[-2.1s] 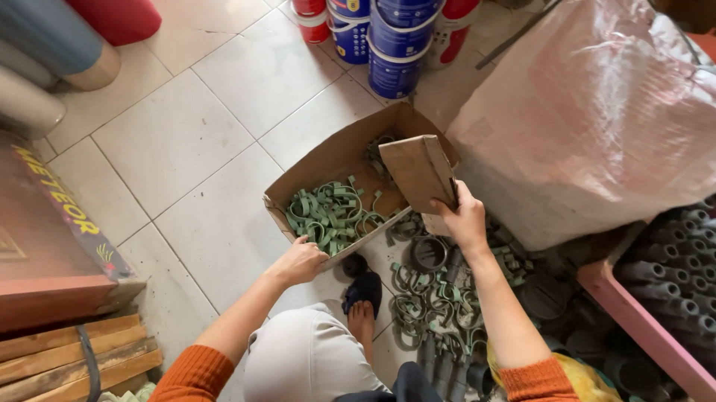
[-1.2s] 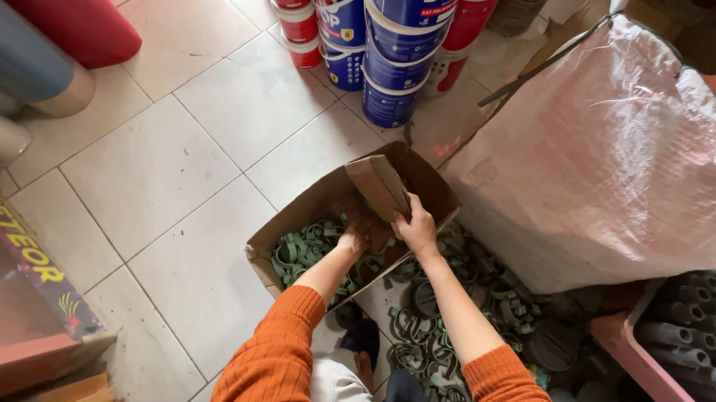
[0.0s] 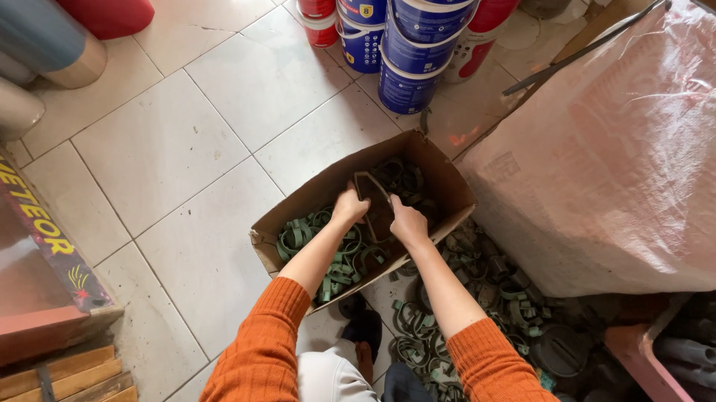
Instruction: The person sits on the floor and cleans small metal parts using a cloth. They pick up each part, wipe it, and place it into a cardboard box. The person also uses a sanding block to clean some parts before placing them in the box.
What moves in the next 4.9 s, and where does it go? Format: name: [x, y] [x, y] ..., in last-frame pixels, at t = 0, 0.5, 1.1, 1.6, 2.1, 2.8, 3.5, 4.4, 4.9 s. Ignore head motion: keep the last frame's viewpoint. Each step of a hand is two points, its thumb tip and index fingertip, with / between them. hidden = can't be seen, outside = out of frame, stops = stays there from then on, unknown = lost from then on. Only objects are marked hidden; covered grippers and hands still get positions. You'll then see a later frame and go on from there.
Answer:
folded cardboard piece: [375, 204] [371, 205] [373, 184] [378, 180] [386, 186] [373, 186] [405, 168] [385, 183] [369, 186]
bunch of green pipe clamps: [320, 251] [320, 251] [320, 251] [320, 251] [320, 251] [320, 251] [319, 235] [316, 234] [310, 235]
left hand: [371, 202]/[352, 185] [349, 193]/[353, 167] [370, 199]/[363, 159] [359, 205]/[357, 159] [373, 199]/[377, 167] [364, 187]/[366, 175] [380, 240]/[377, 239] [374, 250]/[377, 246] [357, 242]/[358, 235]
right hand: [400, 224]/[393, 199] [404, 230]/[380, 209] [380, 204]/[383, 178] [369, 199]/[373, 181] [364, 197]/[372, 191] [378, 194]/[379, 187] [410, 169]/[417, 169] [389, 186]/[398, 181] [373, 185]/[382, 173]

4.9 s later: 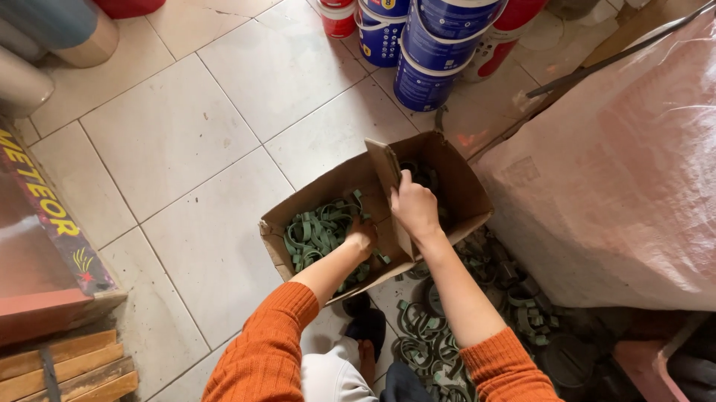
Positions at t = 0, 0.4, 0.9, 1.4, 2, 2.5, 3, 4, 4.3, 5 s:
folded cardboard piece: [388, 190] [379, 187] [379, 192] [375, 192] [364, 207] [363, 214] [369, 218] [382, 223] stops
bunch of green pipe clamps: [322, 234] [321, 235] [319, 235] [318, 237] [315, 237] [314, 238] [317, 240] [336, 251] stops
left hand: [368, 244]/[370, 237] [363, 249]/[362, 228] [363, 246]/[356, 231] [362, 245]/[359, 231] [355, 248]/[357, 231] [360, 238]/[358, 229] [354, 245]/[355, 232] [371, 198]/[375, 194] stops
right hand: [392, 189]/[402, 178] [385, 180]/[389, 169] [391, 192]/[391, 183] [379, 193]/[380, 186] [379, 200]/[377, 186] [364, 217]/[370, 191] [372, 223]/[375, 192] [402, 245]/[399, 244] [401, 251]/[396, 246] [398, 252]/[398, 247]

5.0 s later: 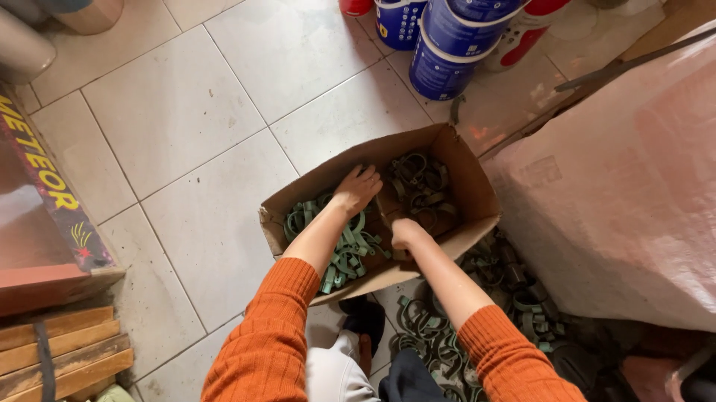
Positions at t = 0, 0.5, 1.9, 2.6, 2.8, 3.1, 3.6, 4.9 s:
left hand: [375, 189]/[376, 186] [376, 188]/[378, 184] [369, 193]/[377, 182] [379, 206]/[383, 186] [377, 206]/[385, 185] [366, 199]/[391, 172] [370, 207]/[378, 205] [379, 208]/[405, 203]
right hand: [401, 244]/[401, 239] [397, 251]/[397, 245] [382, 255]/[399, 242] [395, 252]/[401, 251] [395, 251]/[399, 250] [402, 242]/[416, 227] [395, 236]/[404, 223] [510, 337]/[511, 320]

